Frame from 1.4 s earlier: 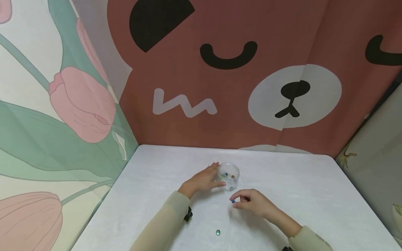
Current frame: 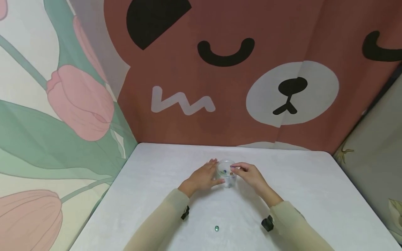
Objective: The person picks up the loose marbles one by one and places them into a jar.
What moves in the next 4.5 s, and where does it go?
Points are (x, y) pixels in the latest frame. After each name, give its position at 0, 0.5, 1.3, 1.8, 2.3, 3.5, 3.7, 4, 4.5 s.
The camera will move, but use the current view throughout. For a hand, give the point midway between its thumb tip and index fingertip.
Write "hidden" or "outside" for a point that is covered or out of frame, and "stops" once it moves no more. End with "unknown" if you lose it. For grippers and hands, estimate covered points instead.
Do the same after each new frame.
right hand: (233, 168) (232, 167) (232, 166) (231, 175) (224, 193) (218, 227) (217, 227) (217, 229) (218, 230)

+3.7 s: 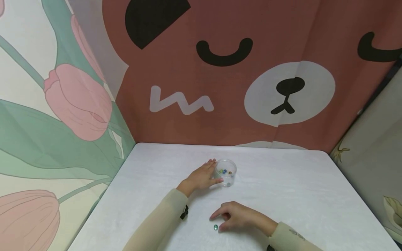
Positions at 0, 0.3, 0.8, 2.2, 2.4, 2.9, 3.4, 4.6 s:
green glass marble: (215, 227) (215, 227) (216, 227) (226, 184) (228, 180) (229, 175) (229, 172) hidden
right hand: (216, 226) (216, 228) (217, 229) (228, 185) (228, 182) (229, 176) (231, 172) (231, 166)

